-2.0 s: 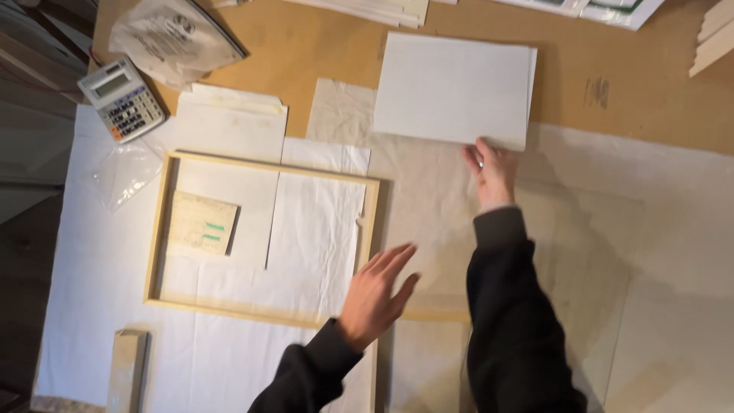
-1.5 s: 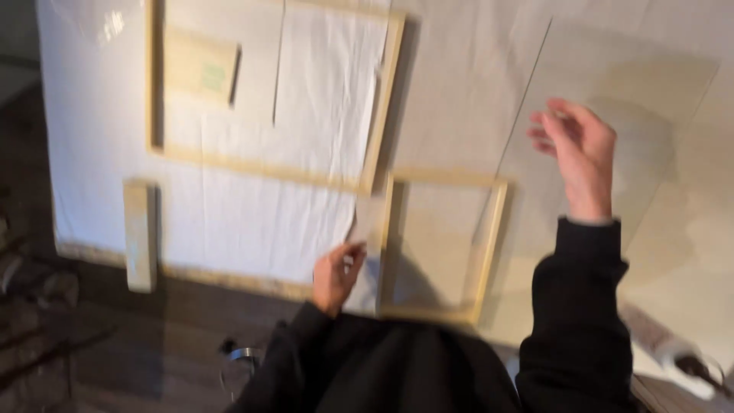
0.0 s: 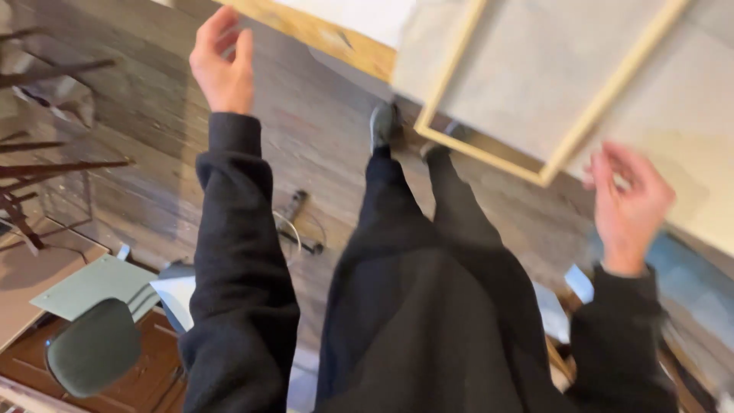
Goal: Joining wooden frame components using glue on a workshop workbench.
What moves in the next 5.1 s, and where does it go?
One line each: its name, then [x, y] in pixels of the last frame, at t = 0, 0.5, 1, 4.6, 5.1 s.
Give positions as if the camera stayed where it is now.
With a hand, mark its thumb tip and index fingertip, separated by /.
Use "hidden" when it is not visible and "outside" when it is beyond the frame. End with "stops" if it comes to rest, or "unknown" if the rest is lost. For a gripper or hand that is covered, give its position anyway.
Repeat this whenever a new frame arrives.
left hand: [247, 37]/[233, 12] [301, 82]/[297, 57] [374, 72]/[368, 44] [441, 36]/[443, 4] [442, 37]/[444, 3]
right hand: [595, 160]/[605, 146] outside outside unknown

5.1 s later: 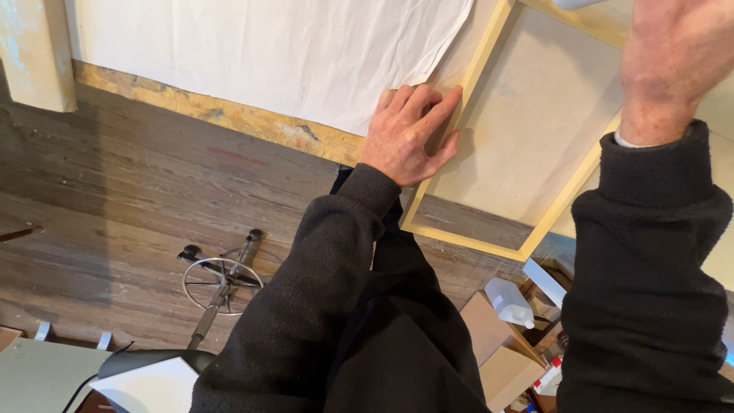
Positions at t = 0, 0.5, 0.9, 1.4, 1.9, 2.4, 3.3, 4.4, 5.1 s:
white glue bottle with brown nozzle: hidden [694, 37] [618, 215] [530, 295] [530, 301] [502, 326] [501, 329] [621, 355] [622, 352]
left hand: [460, 126]/[461, 91] [459, 125]/[462, 85] [454, 108]/[457, 77] [472, 119]/[466, 80] [471, 125]/[464, 91] [472, 129]/[466, 96] [469, 124]/[463, 91] [444, 109]/[450, 74] [455, 102]/[467, 68]

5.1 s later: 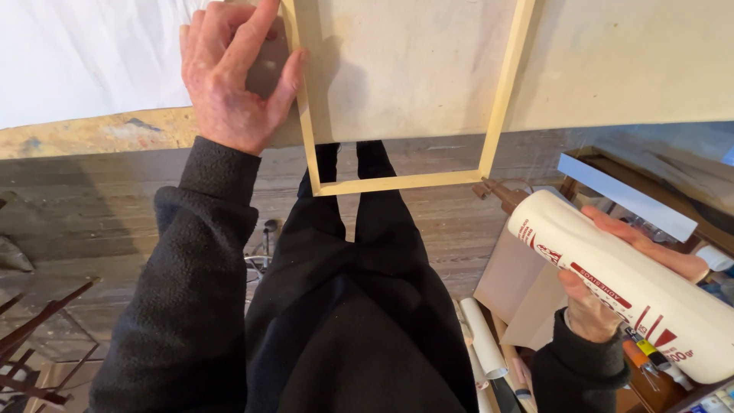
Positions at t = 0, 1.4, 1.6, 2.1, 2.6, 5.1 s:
white glue bottle with brown nozzle: [622, 281] [604, 282] [600, 282] [610, 277] [713, 3] hidden
left hand: [302, 46]/outside [296, 50]/outside [296, 50]/outside [295, 47]/outside [294, 82]/[274, 37] unknown
right hand: [567, 280]/[642, 246] [542, 270]/[587, 225] [546, 283]/[581, 226] [553, 266]/[615, 229] outside [517, 205]/[520, 159]

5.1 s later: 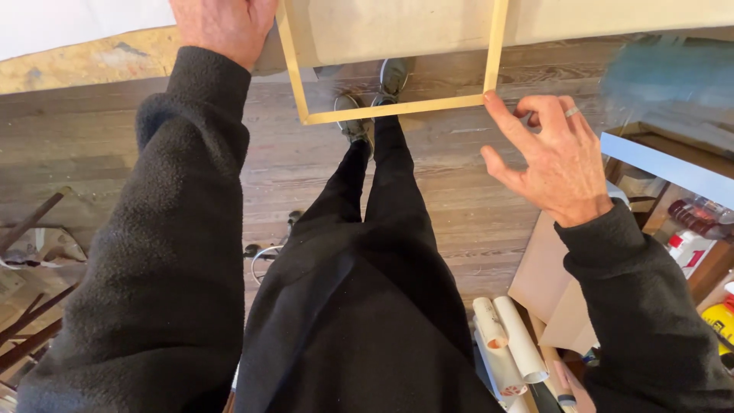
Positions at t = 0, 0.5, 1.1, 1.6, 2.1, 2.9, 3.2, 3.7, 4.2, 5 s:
small wooden frame: [390, 29] [390, 29] outside outside outside outside outside outside stops
right hand: [491, 144]/[488, 95] [495, 145]/[499, 98] [527, 141]/[544, 99] [574, 105]/[580, 69] [539, 82]/[540, 54] [443, 98]/[432, 61] [436, 95]/[424, 58] [435, 78]/[423, 44] [415, 69]/[397, 26] [417, 78]/[402, 25]

